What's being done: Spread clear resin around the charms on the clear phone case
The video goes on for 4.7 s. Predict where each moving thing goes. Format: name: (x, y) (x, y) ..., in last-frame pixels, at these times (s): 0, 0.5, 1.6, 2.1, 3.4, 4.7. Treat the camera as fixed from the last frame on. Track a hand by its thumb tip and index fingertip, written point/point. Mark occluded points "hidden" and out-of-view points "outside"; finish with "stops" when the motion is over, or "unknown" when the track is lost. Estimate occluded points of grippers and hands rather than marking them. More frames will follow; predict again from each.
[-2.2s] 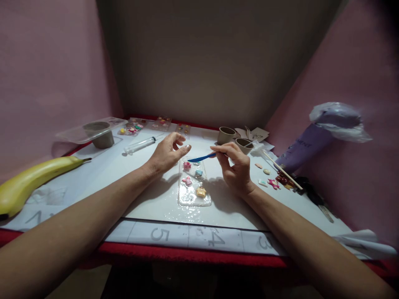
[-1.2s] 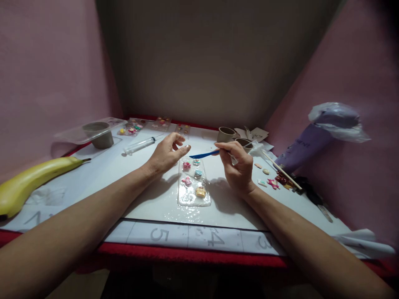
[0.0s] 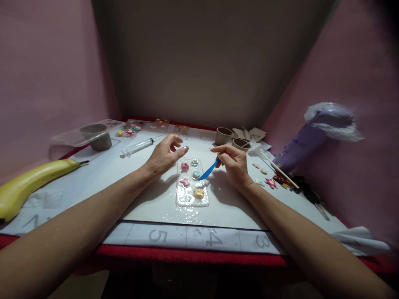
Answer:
left hand: (188, 147)/(183, 144) (188, 148)/(183, 144) (188, 148)/(183, 144) (184, 144)/(179, 143) (180, 144)/(179, 143) (179, 143)/(177, 142)

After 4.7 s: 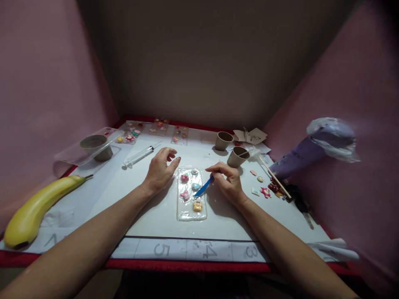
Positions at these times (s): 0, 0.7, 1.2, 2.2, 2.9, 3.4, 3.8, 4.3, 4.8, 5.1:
blue plastic knife: (206, 185) (205, 184) (203, 185) (200, 191) (201, 191) (202, 189) (201, 189) (200, 189) (199, 190) (198, 192)
right hand: (215, 173)/(206, 171) (213, 171)/(207, 169) (216, 177)/(209, 169) (215, 187)/(205, 182) (216, 188)/(205, 185) (215, 187)/(202, 183) (214, 188)/(201, 183) (213, 189)/(201, 185) (213, 191)/(200, 187) (214, 193)/(200, 189)

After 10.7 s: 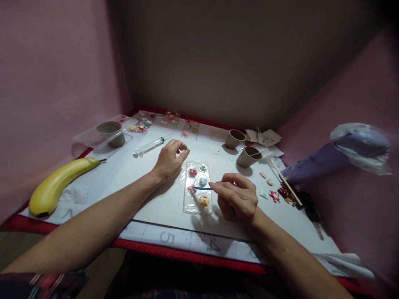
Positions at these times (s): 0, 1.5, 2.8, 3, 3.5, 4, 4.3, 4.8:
blue plastic knife: (208, 189) (223, 166) (226, 157) (230, 155) (247, 142) (237, 145) (244, 152) (232, 164)
left hand: (188, 151)/(187, 152) (186, 147)/(186, 150) (178, 153)/(185, 149) (178, 153)/(184, 148) (177, 144)/(175, 135) stops
right hand: (221, 192)/(210, 186) (239, 170)/(241, 157) (235, 164)/(237, 149) (240, 163)/(244, 149) (257, 147)/(261, 139) (252, 146)/(253, 137) (257, 157)/(261, 146) (240, 171)/(241, 156)

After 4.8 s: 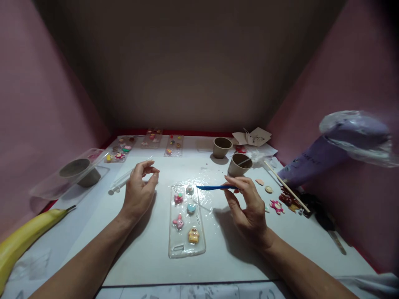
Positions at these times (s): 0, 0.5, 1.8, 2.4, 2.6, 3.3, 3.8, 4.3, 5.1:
blue plastic knife: (217, 188) (215, 186) (212, 194) (213, 192) (214, 192) (218, 184) (214, 186) (214, 192) (218, 204)
left hand: (156, 173)/(153, 163) (158, 175)/(156, 164) (158, 175)/(161, 165) (159, 175)/(162, 168) (161, 179)/(166, 175) (162, 184)/(173, 181) (164, 183)/(173, 180) stops
right hand: (229, 194)/(224, 178) (227, 191)/(222, 177) (223, 193)/(218, 184) (224, 193)/(219, 184) (225, 192)/(220, 183) (228, 185)/(224, 177) (224, 182)/(219, 177) (224, 187)/(220, 181) (230, 199)/(223, 193)

